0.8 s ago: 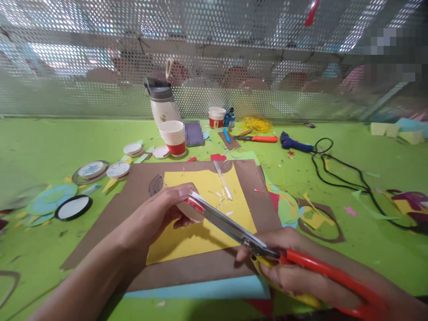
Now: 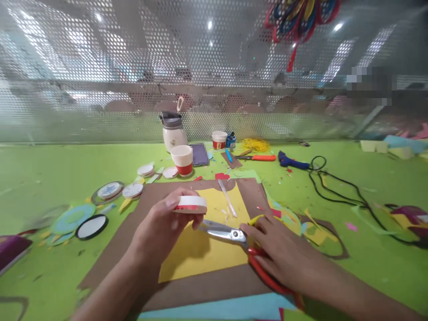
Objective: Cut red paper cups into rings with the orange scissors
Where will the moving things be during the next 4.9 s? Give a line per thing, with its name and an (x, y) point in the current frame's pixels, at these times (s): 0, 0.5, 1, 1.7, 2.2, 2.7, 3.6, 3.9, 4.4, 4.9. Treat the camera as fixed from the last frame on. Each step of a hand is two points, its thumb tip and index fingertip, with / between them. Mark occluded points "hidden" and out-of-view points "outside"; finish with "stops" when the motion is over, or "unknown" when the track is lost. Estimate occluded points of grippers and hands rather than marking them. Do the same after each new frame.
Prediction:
white and red paper cup ring: (191, 205) (211, 221) (216, 225) (219, 222) (220, 220) (203, 203) (189, 199) (188, 195) (182, 189) (188, 193)
large scissors with orange and yellow handles: (237, 235) (235, 243) (235, 243) (235, 243) (235, 243) (236, 241) (235, 239) (233, 236) (253, 210) (248, 226)
left hand: (183, 197)/(199, 205) (204, 214)/(221, 220) (211, 216)/(227, 224) (214, 215)/(228, 237) (221, 225)/(230, 212) (194, 207)/(203, 188) (193, 214)/(184, 178) (192, 209)/(182, 180) (184, 196)/(173, 171) (196, 197)/(185, 179)
right hand: (258, 251)/(242, 235) (240, 236)/(229, 232) (238, 240)/(227, 239) (246, 225)/(233, 233) (237, 213)/(238, 224) (239, 283)/(263, 285) (262, 256)/(245, 242) (261, 256)/(243, 240) (260, 229)/(245, 216) (261, 245)/(242, 224)

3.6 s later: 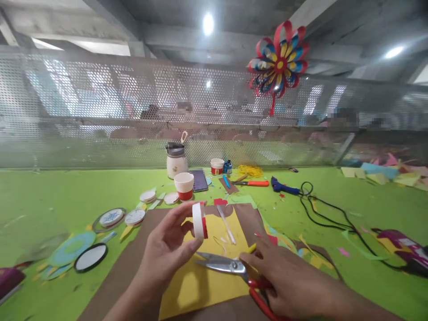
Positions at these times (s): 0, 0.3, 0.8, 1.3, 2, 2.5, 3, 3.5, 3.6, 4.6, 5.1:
white and red paper cup ring: (199, 221) (198, 218) (192, 213) (196, 217) (198, 215) (206, 221) (213, 229) (203, 218) (204, 220) (207, 230) (209, 235)
large scissors with orange and yellow handles: (237, 267) (235, 264) (252, 233) (248, 249) (248, 245) (257, 241) (269, 250) (260, 241) (260, 241) (264, 245) (272, 249)
left hand: (203, 234)/(195, 203) (201, 230)/(194, 205) (194, 219)/(185, 197) (203, 220)/(193, 204) (201, 215)/(197, 201) (209, 223)/(205, 214) (213, 230)/(214, 216) (206, 221)/(201, 213) (207, 223)/(201, 218) (212, 232)/(210, 231) (216, 241)/(213, 235)
right hand: (265, 285)/(247, 270) (264, 285)/(245, 268) (259, 251)/(246, 239) (261, 269)/(243, 248) (276, 268)/(250, 240) (284, 252)/(258, 237) (290, 260)/(260, 241) (281, 251)/(260, 240) (283, 251)/(262, 240) (294, 250)/(266, 242) unknown

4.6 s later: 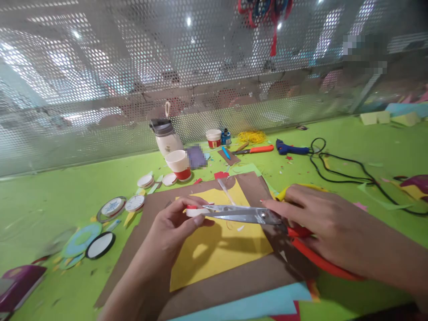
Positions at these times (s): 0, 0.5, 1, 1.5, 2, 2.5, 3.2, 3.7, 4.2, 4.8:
white and red paper cup ring: (199, 211) (202, 217) (208, 230) (214, 234) (212, 233) (212, 236) (216, 237) (216, 236) (216, 234) (218, 232)
large scissors with orange and yellow handles: (267, 217) (276, 220) (287, 224) (298, 229) (293, 233) (292, 234) (293, 236) (292, 236) (292, 237) (289, 235)
left hand: (205, 213)/(203, 212) (210, 223)/(206, 217) (213, 238)/(218, 234) (220, 246)/(225, 244) (215, 242)/(221, 242) (214, 250)/(222, 248) (218, 255)/(223, 248) (217, 254)/(224, 246) (217, 251)/(225, 245) (222, 246)/(228, 244)

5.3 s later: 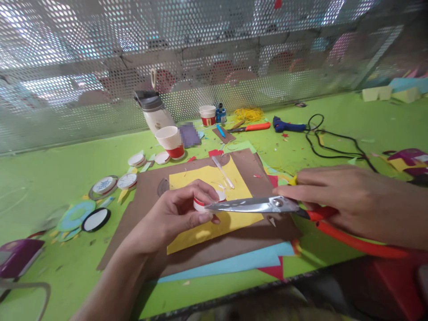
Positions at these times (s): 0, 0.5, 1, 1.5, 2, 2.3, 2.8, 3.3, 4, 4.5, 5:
white and red paper cup ring: (207, 203) (208, 203) (208, 200) (207, 199) (206, 196) (192, 189) (187, 186) (186, 180) (193, 181) (199, 187) (200, 188)
large scissors with orange and yellow handles: (277, 203) (276, 202) (274, 203) (275, 203) (279, 189) (284, 167) (270, 194) (258, 184) (258, 191) (263, 190) (264, 192)
left hand: (212, 217)/(218, 213) (212, 213)/(216, 212) (213, 210)/(217, 209) (214, 209)/(218, 208) (210, 205)/(215, 200) (198, 198)/(200, 184) (194, 194)/(194, 168) (188, 181)/(189, 159) (198, 182)/(196, 162) (202, 191)/(206, 167) (201, 194)/(209, 168)
right hand: (320, 198)/(284, 206) (316, 201)/(283, 204) (317, 203)/(279, 204) (321, 203)/(276, 201) (313, 189)/(277, 185) (297, 178)/(277, 166) (285, 202)/(257, 188) (288, 189)/(259, 181) (283, 195)/(257, 183) (289, 195)/(261, 186) unknown

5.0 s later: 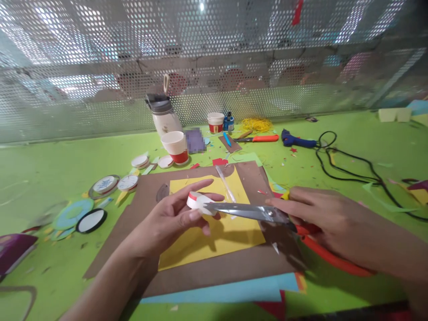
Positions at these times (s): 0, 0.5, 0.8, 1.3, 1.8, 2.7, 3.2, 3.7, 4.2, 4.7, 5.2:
left hand: (202, 211)/(213, 182) (201, 212)/(214, 181) (201, 213)/(213, 181) (204, 212)/(213, 181) (202, 216)/(212, 182) (205, 215)/(214, 182) (206, 206)/(210, 177) (207, 206)/(209, 178) (206, 203)/(206, 177) (211, 210)/(213, 181) (211, 216)/(218, 186)

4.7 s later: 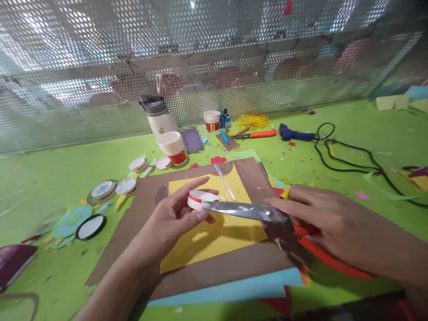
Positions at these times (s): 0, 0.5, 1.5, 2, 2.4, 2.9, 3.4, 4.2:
white and red paper cup ring: (203, 201) (204, 206) (204, 207) (204, 205) (205, 205) (201, 200) (198, 201) (184, 198)
large scissors with orange and yellow handles: (268, 213) (270, 214) (273, 217) (274, 216) (271, 215) (268, 214) (258, 214) (239, 216)
left hand: (209, 210)/(210, 180) (209, 216)/(215, 185) (209, 218)/(215, 186) (211, 217)/(216, 184) (212, 214)/(215, 185) (209, 209)/(207, 181) (204, 207)/(206, 179) (184, 205)/(195, 174)

